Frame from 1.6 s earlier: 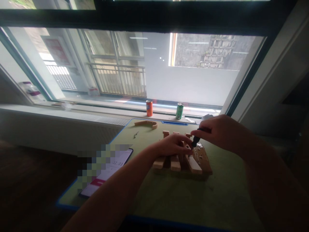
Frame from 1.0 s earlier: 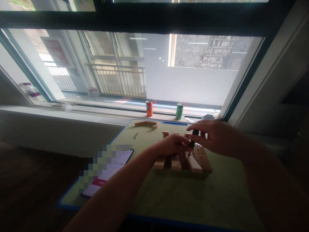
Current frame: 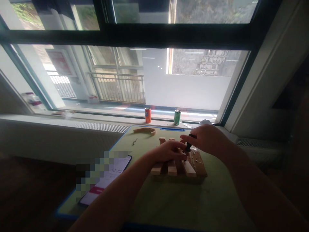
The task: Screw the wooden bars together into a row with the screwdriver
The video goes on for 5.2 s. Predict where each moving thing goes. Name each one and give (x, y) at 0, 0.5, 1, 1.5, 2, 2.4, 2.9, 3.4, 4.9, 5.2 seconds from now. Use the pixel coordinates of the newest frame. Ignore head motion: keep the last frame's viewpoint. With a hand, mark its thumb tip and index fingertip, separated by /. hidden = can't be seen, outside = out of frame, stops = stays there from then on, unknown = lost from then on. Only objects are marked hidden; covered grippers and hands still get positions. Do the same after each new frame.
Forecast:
black-handled screwdriver: (188, 148) (191, 148) (197, 132) (199, 139) (205, 139) (204, 138) (200, 138) (210, 140) (203, 142) (201, 144)
curved wooden bar: (144, 130) (144, 130) (144, 130) (144, 130) (144, 130) (140, 128) (144, 114) (224, 136) (197, 167) (195, 163)
left hand: (187, 157)/(190, 154) (184, 145)/(185, 151) (148, 123)/(152, 129) (161, 138)/(161, 142) (153, 134)/(153, 136) (155, 132)/(150, 131) (156, 121)/(156, 122) (188, 151)/(196, 148) (195, 144)/(194, 143) (192, 147)/(192, 146)
right hand: (185, 139)/(197, 143) (188, 136)/(201, 141) (206, 130)/(205, 127) (203, 141)/(197, 149) (201, 141)/(199, 148) (199, 141)/(199, 149) (197, 141)/(197, 148) (214, 132)/(207, 141) (196, 150)/(202, 153) (196, 151)/(200, 155)

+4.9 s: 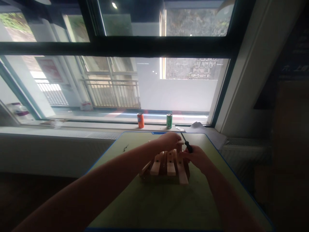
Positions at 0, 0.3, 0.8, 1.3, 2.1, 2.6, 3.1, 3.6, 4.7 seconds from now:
black-handled screwdriver: (187, 145) (186, 147) (187, 143) (187, 145) (190, 141) (194, 143) (177, 128) (168, 135) (199, 138)
curved wooden bar: (182, 169) (181, 165) (185, 166) (184, 165) (184, 160) stops
left hand: (181, 147)/(180, 146) (178, 150)/(179, 150) (180, 151)/(177, 149) (176, 150)/(180, 149) (175, 139)/(178, 133) (127, 143)/(128, 141) (128, 145)/(126, 143) (134, 148)/(134, 148) unknown
right hand: (181, 153)/(187, 155) (182, 154)/(186, 157) (181, 154)/(186, 155) (181, 155)/(186, 155) (185, 147)/(187, 152) (187, 145)/(191, 151) (174, 132)/(178, 136) (166, 137)/(168, 140) (197, 139)/(198, 146)

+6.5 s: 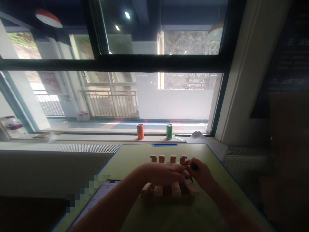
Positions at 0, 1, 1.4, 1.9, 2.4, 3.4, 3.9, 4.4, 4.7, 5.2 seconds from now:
black-handled screwdriver: (195, 167) (193, 167) (198, 149) (203, 127) (203, 159) (198, 157) (201, 156) (199, 158) (193, 154) (186, 152)
left hand: (186, 180)/(191, 176) (191, 191)/(186, 187) (190, 194)/(186, 186) (183, 156)/(173, 164) (184, 176)/(179, 180) (185, 186)/(179, 188) (185, 187)/(176, 188) (184, 187)/(176, 188) (185, 186)/(177, 188) (184, 186)/(178, 186)
right hand: (187, 167)/(187, 167) (185, 169)/(187, 168) (198, 156)/(194, 152) (204, 129)/(198, 128) (201, 153)/(200, 158) (199, 154)/(197, 157) (202, 151)/(201, 156) (199, 153)/(198, 156) (192, 149)/(193, 154) (182, 149)/(187, 156)

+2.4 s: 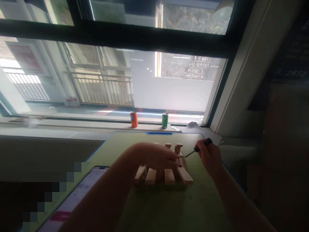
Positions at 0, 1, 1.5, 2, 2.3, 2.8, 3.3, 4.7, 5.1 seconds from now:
black-handled screwdriver: (199, 148) (194, 147) (197, 145) (194, 147) (189, 143) (182, 141) stops
left hand: (178, 166)/(173, 170) (179, 176)/(172, 177) (179, 177)/(169, 177) (178, 176)/(170, 177) (179, 176)/(170, 177) (178, 175)/(171, 175) (178, 176)/(172, 174) (174, 162)/(175, 165) (177, 159)/(180, 163)
right hand: (198, 142)/(196, 148) (195, 143)/(193, 146) (199, 140)/(197, 146) (196, 142)/(194, 146) (188, 138)/(188, 143) (178, 137)/(183, 145) (178, 139)/(182, 147) (183, 140)/(183, 130) (181, 141)/(182, 131)

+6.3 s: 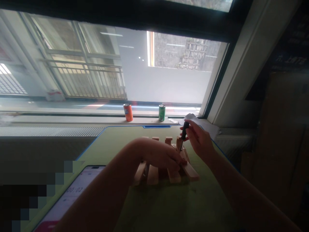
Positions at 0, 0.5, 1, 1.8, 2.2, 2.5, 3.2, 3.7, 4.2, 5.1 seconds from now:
left hand: (178, 170)/(188, 166) (179, 169)/(188, 166) (179, 168)/(182, 168) (179, 164)/(182, 164) (179, 164)/(183, 162) (178, 165)/(183, 162) (178, 164)/(184, 161) stops

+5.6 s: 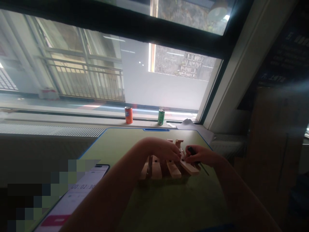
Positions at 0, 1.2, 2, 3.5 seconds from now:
black-handled screwdriver: (196, 158) (192, 147) (191, 147) (197, 150)
left hand: (179, 160)/(181, 161) (185, 145)/(182, 143) (185, 144)/(183, 145) (176, 161)/(181, 162)
right hand: (188, 161)/(191, 156) (186, 148)/(184, 142) (186, 147)/(182, 144) (189, 155)/(187, 154)

